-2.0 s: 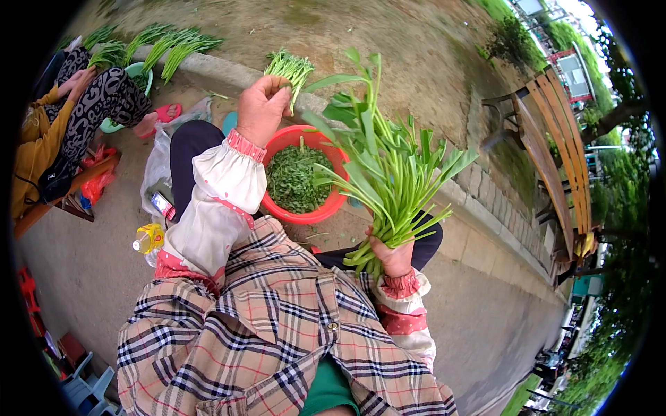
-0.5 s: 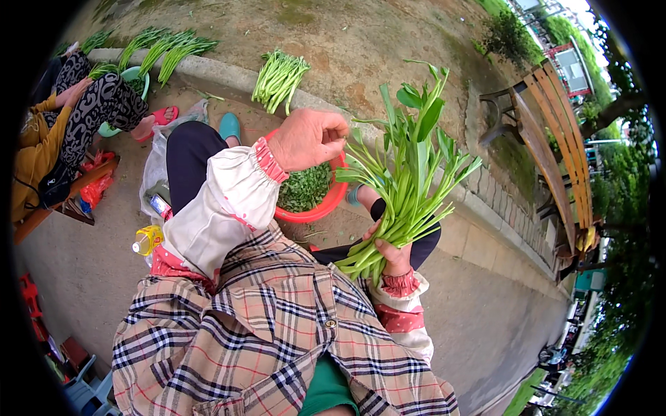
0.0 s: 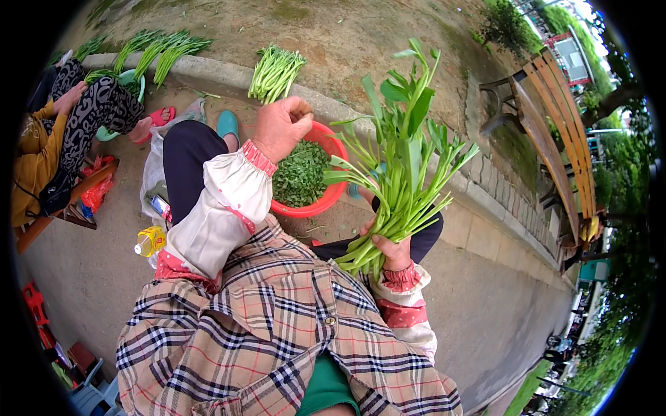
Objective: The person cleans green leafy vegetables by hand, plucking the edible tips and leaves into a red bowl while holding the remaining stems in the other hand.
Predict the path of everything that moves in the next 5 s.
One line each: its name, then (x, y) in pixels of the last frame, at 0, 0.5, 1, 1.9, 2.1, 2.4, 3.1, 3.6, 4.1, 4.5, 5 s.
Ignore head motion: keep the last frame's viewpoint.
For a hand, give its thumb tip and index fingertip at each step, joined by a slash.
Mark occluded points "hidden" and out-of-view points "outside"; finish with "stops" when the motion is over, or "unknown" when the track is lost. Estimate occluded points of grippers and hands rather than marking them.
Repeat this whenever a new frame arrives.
left hand: (310, 117)/(310, 116) (320, 163)/(323, 156) (350, 148)/(357, 128) (400, 86)/(396, 88) (385, 85)/(385, 90) (345, 101)/(349, 99) (307, 100)/(309, 96) (307, 129)/(310, 120) (398, 129)/(422, 125) (377, 135)/(392, 131) (324, 106)/(328, 99)

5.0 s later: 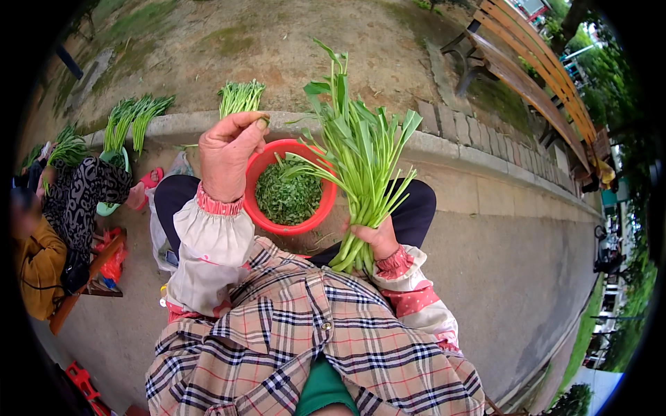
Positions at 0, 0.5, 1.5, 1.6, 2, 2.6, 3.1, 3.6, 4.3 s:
left hand: (262, 128)/(264, 120) (303, 199)/(306, 191) (325, 168)/(327, 154) (325, 168)/(327, 156) (319, 168)/(324, 156) (303, 151)/(304, 144) (284, 175)/(282, 160) (298, 180)/(292, 179) (296, 172)/(296, 162)
right hand: (352, 228)/(351, 208) (355, 227)/(353, 208) (353, 227)/(351, 208) (352, 226)/(351, 207) (352, 226)/(350, 206) (350, 226)/(350, 206) (358, 224)/(355, 203) (358, 225)/(356, 189) (359, 221)/(357, 201)

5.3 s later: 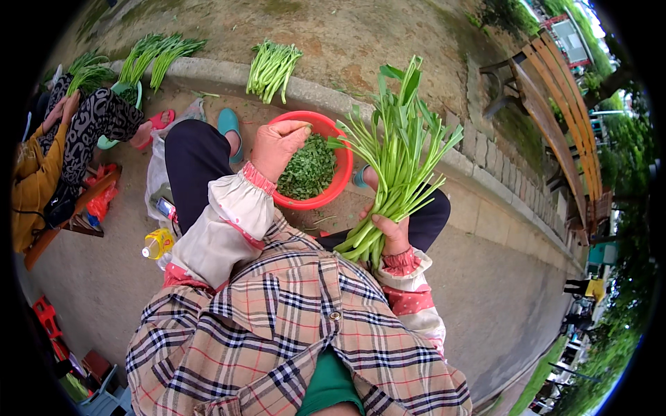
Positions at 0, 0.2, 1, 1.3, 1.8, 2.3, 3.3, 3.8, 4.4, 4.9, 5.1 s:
bunch of leafy green water spinach: (398, 168) (399, 167) (398, 167) (397, 169) (386, 166) (387, 159) (362, 130) (360, 121) (356, 131) stops
left hand: (307, 129)/(309, 127) (312, 146)/(310, 145) (327, 159)/(331, 146) (325, 156)/(327, 146) (311, 140)/(313, 135) (352, 197)/(360, 168) (373, 172)/(377, 153) (372, 157)/(368, 145) (369, 178)/(372, 157) (378, 177)/(376, 160) (372, 176)/(372, 160)
right hand: (377, 216)/(379, 196) (378, 217)/(379, 196) (376, 216)/(378, 196) (376, 216)/(378, 196) (371, 219)/(373, 196) (370, 214)/(366, 189) (345, 192)/(342, 169) (340, 184)/(358, 151) (348, 194)/(359, 166) (343, 194)/(349, 174) (338, 195)/(344, 171)

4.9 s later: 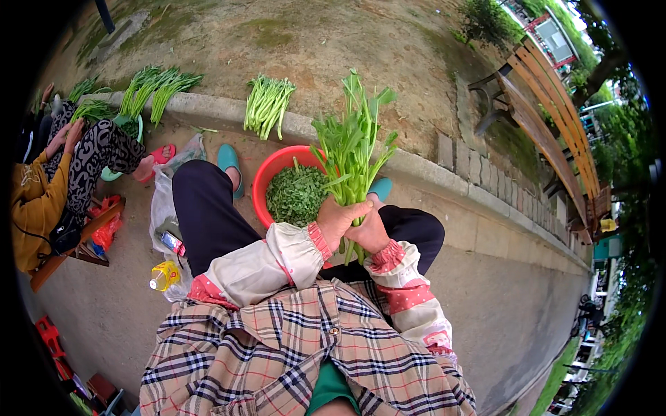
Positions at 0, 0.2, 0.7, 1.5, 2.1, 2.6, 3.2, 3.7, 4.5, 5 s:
bunch of leafy green water spinach: (351, 166) (349, 167) (340, 164) (353, 164) (349, 172) (350, 174) (356, 178) (354, 179) stops
left hand: (370, 205)/(368, 190) (365, 205)/(364, 190) (359, 196)/(360, 178) (360, 205)/(363, 184) (312, 175)/(311, 165) (298, 177)/(302, 170) (298, 185)/(296, 175) (301, 193)/(298, 186) (292, 180)/(292, 182) (304, 191)/(304, 178)
right hand: (339, 224)/(344, 205) (335, 224)/(340, 201) (335, 228)/(340, 195) (339, 223)/(343, 199) (342, 223)/(351, 202) (344, 222)/(355, 204) (351, 227)/(359, 206) (351, 229)/(357, 207) (345, 235)/(350, 214) unknown

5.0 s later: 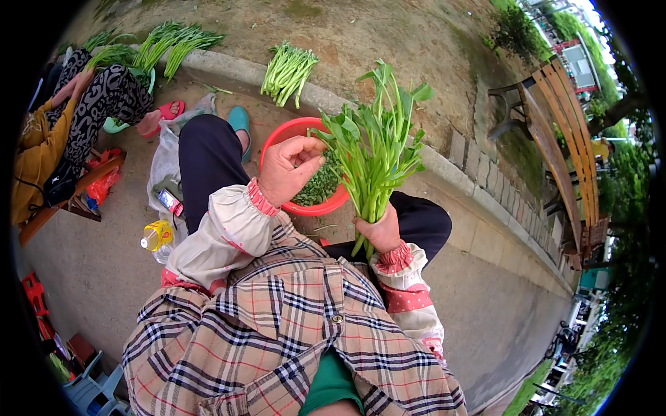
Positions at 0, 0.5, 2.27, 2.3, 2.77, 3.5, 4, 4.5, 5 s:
bunch of leafy green water spinach: (370, 163) (371, 163) (376, 165) (376, 165) (369, 165) (365, 167) (356, 169) stops
left hand: (321, 162)/(323, 149) (333, 167)/(337, 157) (338, 174)/(338, 162) (337, 173)/(337, 162) (321, 172)/(327, 164) (314, 178)/(316, 176) (304, 189)/(311, 185) (307, 185)/(311, 184) (305, 173)/(307, 164)

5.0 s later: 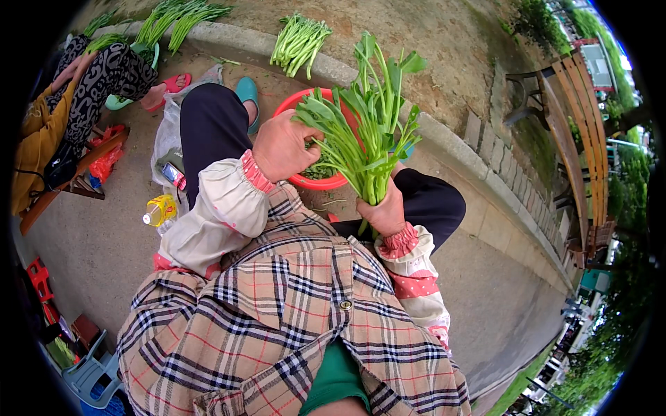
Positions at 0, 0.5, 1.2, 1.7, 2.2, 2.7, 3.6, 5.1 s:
bunch of leafy green water spinach: (369, 144) (373, 143) (401, 146) (398, 144) (394, 144) (426, 157) (421, 160) (413, 159)
left hand: (315, 145)/(318, 135) (317, 141)/(320, 137) (327, 137)/(327, 129) (327, 125)/(331, 116) (313, 106)/(316, 101) (350, 140)/(356, 111) (347, 130)/(356, 121) (359, 132)/(369, 120)
right hand: (360, 198)/(369, 174) (361, 199)/(370, 175) (371, 202)/(378, 188) (370, 201)/(377, 183) (366, 204)/(375, 185) (388, 202)/(391, 182) (380, 207)/(383, 183) (372, 211)/(375, 187)

